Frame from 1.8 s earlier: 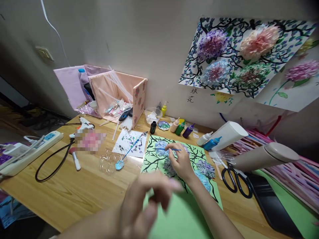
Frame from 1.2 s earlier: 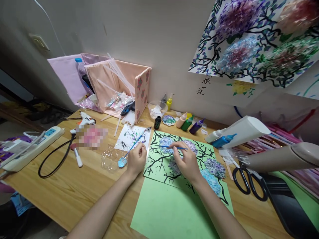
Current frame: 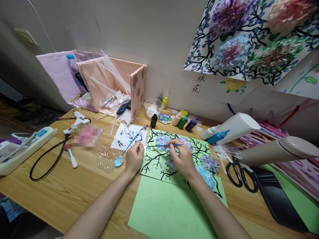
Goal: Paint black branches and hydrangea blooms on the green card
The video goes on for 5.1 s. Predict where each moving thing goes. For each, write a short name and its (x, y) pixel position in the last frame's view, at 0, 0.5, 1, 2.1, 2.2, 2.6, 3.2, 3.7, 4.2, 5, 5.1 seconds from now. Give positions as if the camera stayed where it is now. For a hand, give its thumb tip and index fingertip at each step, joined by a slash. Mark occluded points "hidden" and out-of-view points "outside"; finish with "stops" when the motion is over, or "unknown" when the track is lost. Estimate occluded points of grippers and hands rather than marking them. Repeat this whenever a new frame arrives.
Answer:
thin blue paintbrush: (169, 145) (168, 145) (169, 145) (183, 143) (191, 142) (236, 136) (302, 135) (236, 133) (221, 138) (225, 137) (224, 138)
small black paint bottle: (154, 121) (154, 121) (154, 121) (154, 121) (154, 121) (154, 121) (154, 119) (155, 121) (169, 122) (172, 125) (173, 126)
left hand: (141, 146)/(142, 152) (141, 146)/(142, 152) (141, 146)/(142, 152) (141, 145)/(142, 151) (141, 145)/(141, 151) (141, 134)/(144, 136) (157, 122)/(151, 117) (157, 124)/(157, 119) (166, 126)/(171, 118) (169, 127)/(174, 122) (170, 127)/(174, 122)
right hand: (171, 145)/(167, 146) (169, 145)/(165, 146) (170, 146)/(165, 146) (184, 142)/(177, 143) (192, 140)/(185, 143) (240, 134)/(227, 134) (299, 135)/(287, 134) (241, 136)/(230, 131) (226, 142)/(219, 137) (232, 139)/(219, 138) (232, 138)/(218, 137)

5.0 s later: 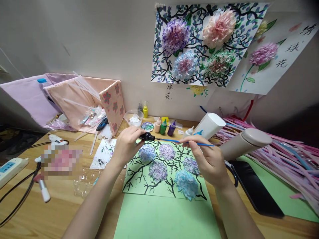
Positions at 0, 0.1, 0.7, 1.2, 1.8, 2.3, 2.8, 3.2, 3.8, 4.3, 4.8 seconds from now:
thin blue paintbrush: (184, 143) (185, 144) (185, 141) (189, 142) (192, 140) (193, 145) (206, 132) (182, 136) (180, 137) (184, 137) (186, 137)
small black paint bottle: (146, 137) (147, 137) (147, 139) (149, 140) (149, 141) (150, 141) (145, 138) (140, 134) stops
left hand: (143, 138)/(147, 133) (144, 139)/(147, 133) (147, 143)/(149, 135) (148, 144)/(150, 136) (149, 144)/(150, 137) (148, 144)/(150, 139) (145, 142)/(145, 136) (140, 137)/(140, 132) stops
right hand: (190, 144)/(181, 144) (190, 143)/(180, 144) (191, 142)/(181, 144) (197, 141)/(187, 144) (202, 137)/(192, 139) (197, 145)/(188, 147) (216, 129)/(203, 132) (185, 132)/(179, 134) (181, 134)/(176, 137) (184, 134)/(180, 137) (187, 133)/(184, 137)

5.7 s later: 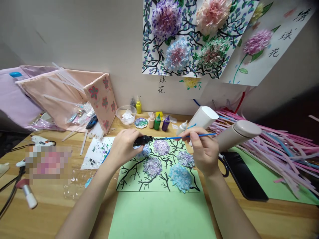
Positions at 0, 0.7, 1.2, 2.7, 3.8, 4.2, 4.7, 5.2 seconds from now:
thin blue paintbrush: (183, 137) (195, 131) (179, 131) (189, 127) (203, 133) outside hidden outside
small black paint bottle: (143, 140) (141, 141) (138, 139) (125, 127) (128, 127) stops
white tissue roll: (203, 119) (203, 119) (203, 119) (203, 119) (203, 119) (203, 119) (209, 120) (210, 114)
left hand: (142, 144)/(142, 140) (141, 145)/(141, 140) (138, 142)/(138, 138) (128, 128)/(125, 124) (67, 170)/(70, 167) (145, 147)/(144, 148) (221, 119)/(207, 110) (224, 109)/(211, 99)
right hand: (192, 133)/(182, 138) (196, 128)/(186, 131) (177, 129)/(173, 133) (198, 121)/(192, 125) (212, 126)/(203, 131) outside unknown

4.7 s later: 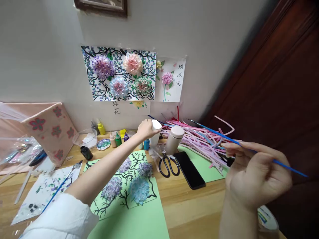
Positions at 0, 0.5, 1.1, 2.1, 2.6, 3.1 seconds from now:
thin blue paintbrush: (242, 145) (208, 141) (167, 147) (213, 152) (236, 144) (256, 138)
white tissue roll: (155, 133) (155, 128) (139, 175) (139, 189) (108, 116) (154, 127)
white tissue sheet: hidden hidden hidden (169, 164) (187, 154) (201, 146)
left hand: (161, 130)/(153, 125) (161, 123)/(153, 117) (113, 139)/(130, 134) (123, 158)/(145, 155) (102, 109)/(101, 106) (155, 127)/(154, 119)
right hand: (266, 152)/(244, 145) (209, 152)/(196, 147) (159, 161)/(159, 163) (180, 158)/(202, 177) unknown

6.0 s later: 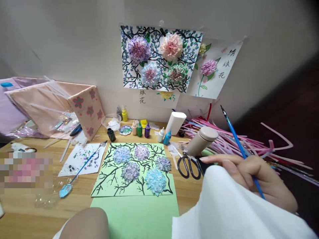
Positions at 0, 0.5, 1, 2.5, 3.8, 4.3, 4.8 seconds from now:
thin blue paintbrush: (241, 149) (259, 155) (267, 144) (144, 161) (153, 156) (156, 152) (160, 150)
white tissue sheet: (234, 209) (182, 188) (152, 176) (127, 150) (126, 151) (127, 152) (124, 150)
right hand: (225, 162)/(247, 192) (234, 161)/(252, 189) (278, 192)/(239, 170) (157, 173)/(148, 172) (161, 162)/(158, 161) (166, 158)/(163, 157) (170, 157)/(169, 155)

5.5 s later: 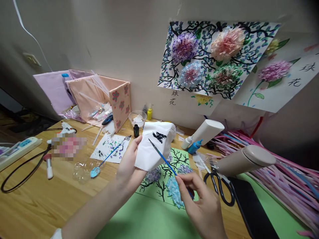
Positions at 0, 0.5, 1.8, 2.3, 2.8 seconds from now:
thin blue paintbrush: (169, 167) (174, 169) (196, 176) (194, 176) (218, 148)
white tissue sheet: (155, 145) (155, 145) (162, 149) (161, 150) (145, 143)
left hand: (143, 137)/(155, 131) (143, 137)/(154, 131) (154, 142)/(161, 140) (152, 142)/(159, 139) (136, 132)/(146, 128)
right hand: (178, 180)/(179, 184) (183, 182)/(184, 187) (208, 190)/(206, 188) (205, 194)/(200, 186) (223, 168)/(216, 167)

